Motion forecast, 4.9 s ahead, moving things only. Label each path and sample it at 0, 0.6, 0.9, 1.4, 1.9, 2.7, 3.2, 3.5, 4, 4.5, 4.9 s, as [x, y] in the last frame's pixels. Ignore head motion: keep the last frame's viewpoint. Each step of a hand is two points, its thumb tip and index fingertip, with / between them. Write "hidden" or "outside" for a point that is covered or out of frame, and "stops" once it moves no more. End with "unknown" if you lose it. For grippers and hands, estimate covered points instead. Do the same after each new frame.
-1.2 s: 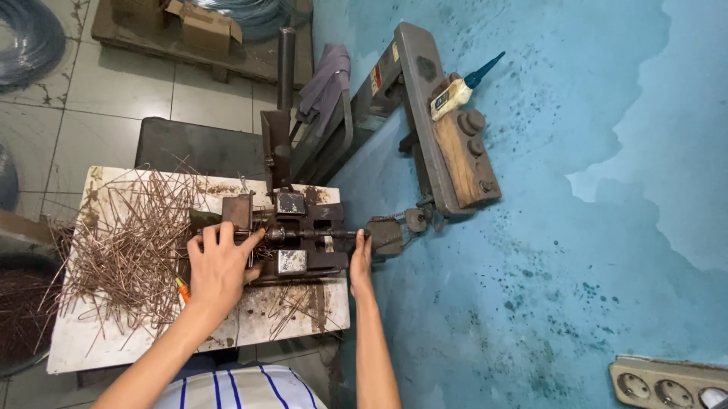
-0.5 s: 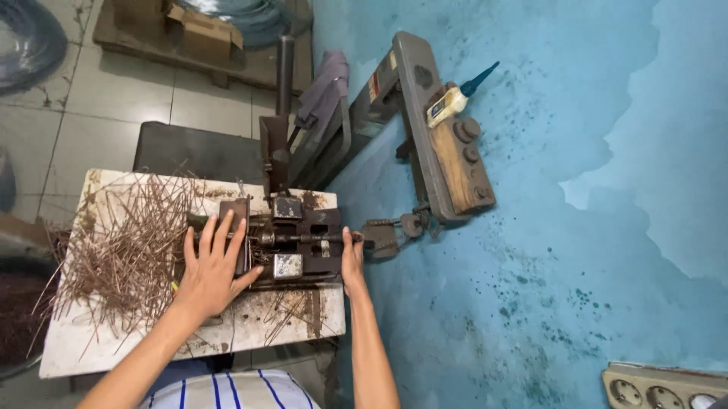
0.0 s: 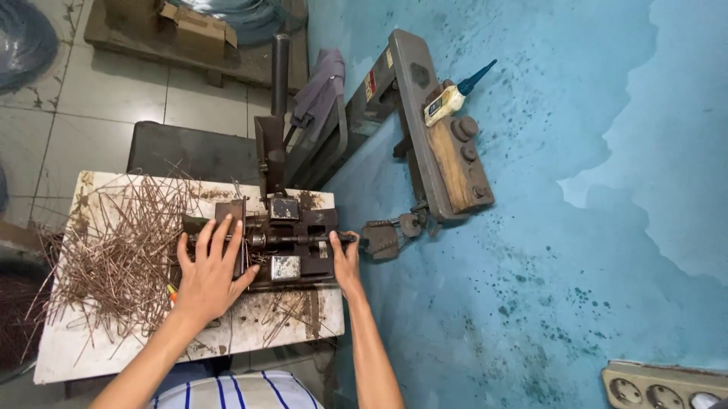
hinged metal clamp lever with black handle: [276, 119] [276, 119] [276, 119] [276, 119] [276, 119] [276, 119] [276, 119] [276, 119] [278, 119] [301, 215] [291, 266]
left hand: [258, 266]/[242, 226] [260, 267]/[243, 226] [253, 270]/[241, 227] [255, 272]/[242, 228] [254, 270]/[241, 225] [253, 273]/[241, 227] [247, 272]/[240, 226] [268, 263]/[239, 227] [263, 118]/[263, 146] [289, 235]/[291, 190] [273, 285]/[288, 238]
right hand: [333, 233]/[343, 232] [326, 236]/[344, 250] [323, 234]/[338, 239] [329, 230]/[340, 236] [329, 233]/[339, 239] [339, 232]/[341, 250] [333, 231]/[340, 247] [333, 229]/[339, 241] [334, 228]/[338, 240] [334, 225]/[335, 241] [332, 234]/[342, 242]

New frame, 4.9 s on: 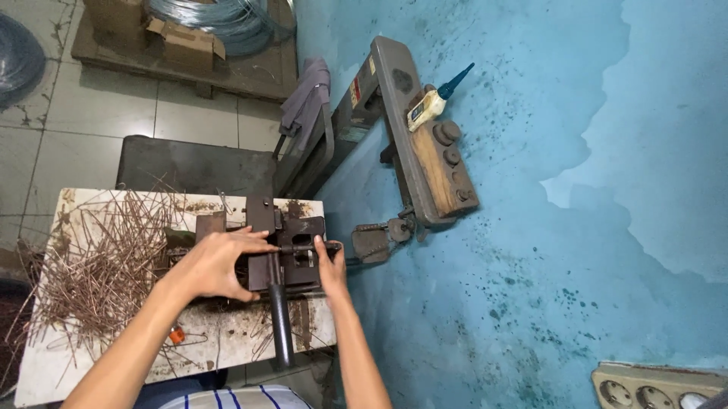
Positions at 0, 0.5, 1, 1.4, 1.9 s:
left hand: [255, 297]/[270, 248] [316, 384]/[320, 349] [298, 352]/[291, 354] stops
right hand: [317, 243]/[330, 249] [326, 262]/[324, 231] [339, 332]/[346, 315] [378, 241]/[363, 208] [330, 225]/[330, 219]

